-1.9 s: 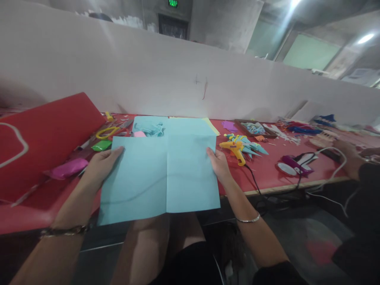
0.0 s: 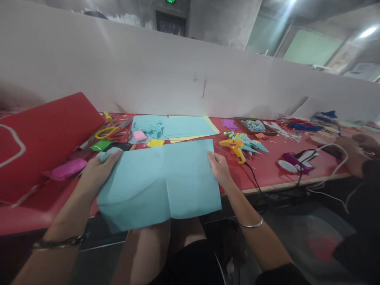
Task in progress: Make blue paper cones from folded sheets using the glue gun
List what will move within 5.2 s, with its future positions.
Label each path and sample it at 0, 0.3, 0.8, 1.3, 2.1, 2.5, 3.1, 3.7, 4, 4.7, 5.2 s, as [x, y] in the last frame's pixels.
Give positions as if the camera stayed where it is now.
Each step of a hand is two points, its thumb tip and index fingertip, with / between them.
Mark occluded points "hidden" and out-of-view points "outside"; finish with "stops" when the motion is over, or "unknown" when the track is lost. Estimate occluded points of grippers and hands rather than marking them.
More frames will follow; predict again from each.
light blue paper sheet: [178, 180] [199, 165] [202, 167] [196, 172] [203, 184] [203, 182] [207, 175] [206, 174] [206, 173] [205, 176] [202, 159]
light blue half sheet with jagged corner: hidden [122, 183] [131, 164] [133, 154] stops
left hand: [122, 155]/[118, 165] [96, 152]/[91, 167] [92, 151]/[97, 157] unknown
right hand: [208, 152]/[214, 164] [221, 148]/[218, 158] [220, 147]/[219, 157] [217, 154]/[214, 154] [226, 174]/[230, 182] [226, 173]/[229, 179] [231, 170]/[234, 179] [232, 171]/[233, 178] [233, 170]/[232, 177] [232, 170]/[232, 177] [232, 158]/[228, 154]

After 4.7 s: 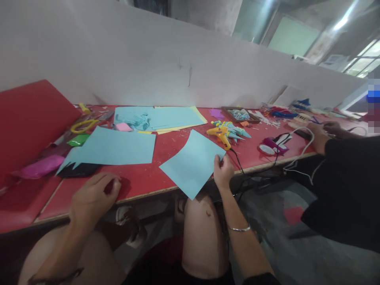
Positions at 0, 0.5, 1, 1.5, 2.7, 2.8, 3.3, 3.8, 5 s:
light blue paper sheet: [193, 163] [188, 147] [152, 150] [138, 154] [151, 158] [151, 159] [148, 157] [146, 156] [142, 164]
left hand: [117, 179]/[118, 180] [132, 170]/[137, 166] [133, 150]/[132, 147] [125, 139]/[133, 142] [150, 169]/[149, 185] [150, 169]/[151, 184] [147, 163]/[152, 162] [143, 160]/[147, 160] [141, 159]/[145, 161]
right hand: [217, 156]/[217, 163] [215, 143]/[213, 141] [181, 143]/[180, 132] [148, 177]/[136, 176] [155, 157]/[155, 153] [154, 157]/[155, 153] [158, 154]/[156, 156] [161, 153]/[163, 165] [159, 156]/[168, 168]

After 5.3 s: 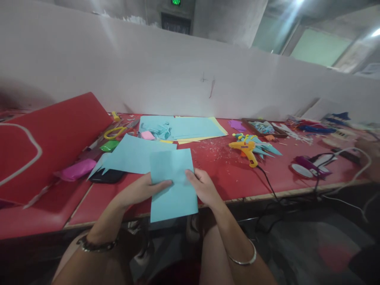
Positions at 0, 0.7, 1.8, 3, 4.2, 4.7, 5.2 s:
light blue paper sheet: [173, 184] [174, 189] [173, 198] [162, 184] [168, 179] [167, 178] [166, 181]
left hand: [173, 181]/[172, 178] [174, 181]/[174, 172] [173, 185]/[173, 180] [154, 160]/[153, 168] [144, 157]/[145, 161] [152, 162]/[151, 164] [166, 167]/[164, 168]
right hand: [185, 171]/[190, 181] [185, 172]/[188, 178] [196, 164]/[195, 173] [178, 163]/[178, 168] [182, 159]/[186, 169] [182, 159]/[180, 164] [172, 163]/[169, 163]

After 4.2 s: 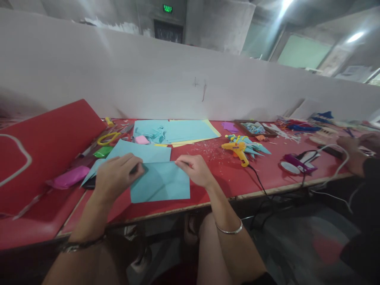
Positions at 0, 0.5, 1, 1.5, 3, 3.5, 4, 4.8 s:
light blue paper sheet: [161, 182] [160, 181] [159, 184] [162, 179] [166, 178] [165, 157] [158, 166] [162, 177]
left hand: [137, 161]/[139, 165] [145, 166]/[144, 169] [159, 170]/[158, 172] [155, 168]/[157, 170] [143, 162]/[146, 166] [144, 162]/[148, 172] [157, 169]/[158, 179] [159, 184]/[159, 180]
right hand: [175, 162]/[179, 172] [175, 162]/[174, 167] [165, 166]/[162, 166] [176, 161]/[174, 166] [171, 163]/[170, 168] [187, 151]/[183, 156] [149, 186]/[161, 170] [149, 197]/[160, 178]

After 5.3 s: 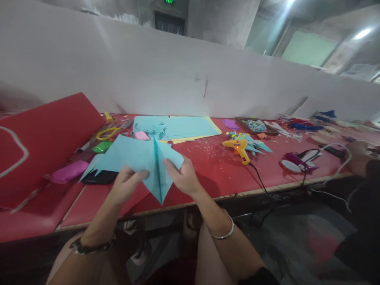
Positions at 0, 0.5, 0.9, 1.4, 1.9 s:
light blue paper sheet: [158, 169] [157, 170] [152, 177] [157, 176] [155, 176]
left hand: [146, 170]/[144, 173] [136, 157]/[119, 131] [144, 148]/[139, 157] [146, 144]/[138, 159] [144, 144]/[136, 159]
right hand: [165, 161]/[165, 165] [167, 163]/[162, 167] [173, 157]/[170, 164] [183, 150]/[188, 163] [179, 152]/[188, 165]

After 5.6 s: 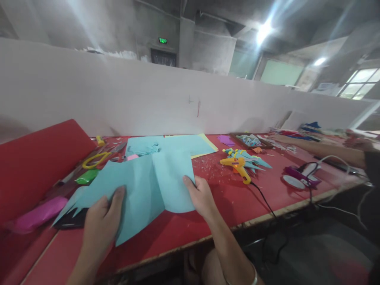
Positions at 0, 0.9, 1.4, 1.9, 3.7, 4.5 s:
light blue paper sheet: [157, 186] [157, 189] [161, 186] [163, 186] [165, 199] [142, 209]
right hand: [185, 176]/[188, 189] [189, 175]/[195, 188] [191, 174]/[197, 185] [194, 174]/[205, 185] [175, 172]/[180, 183] [156, 190]/[164, 202]

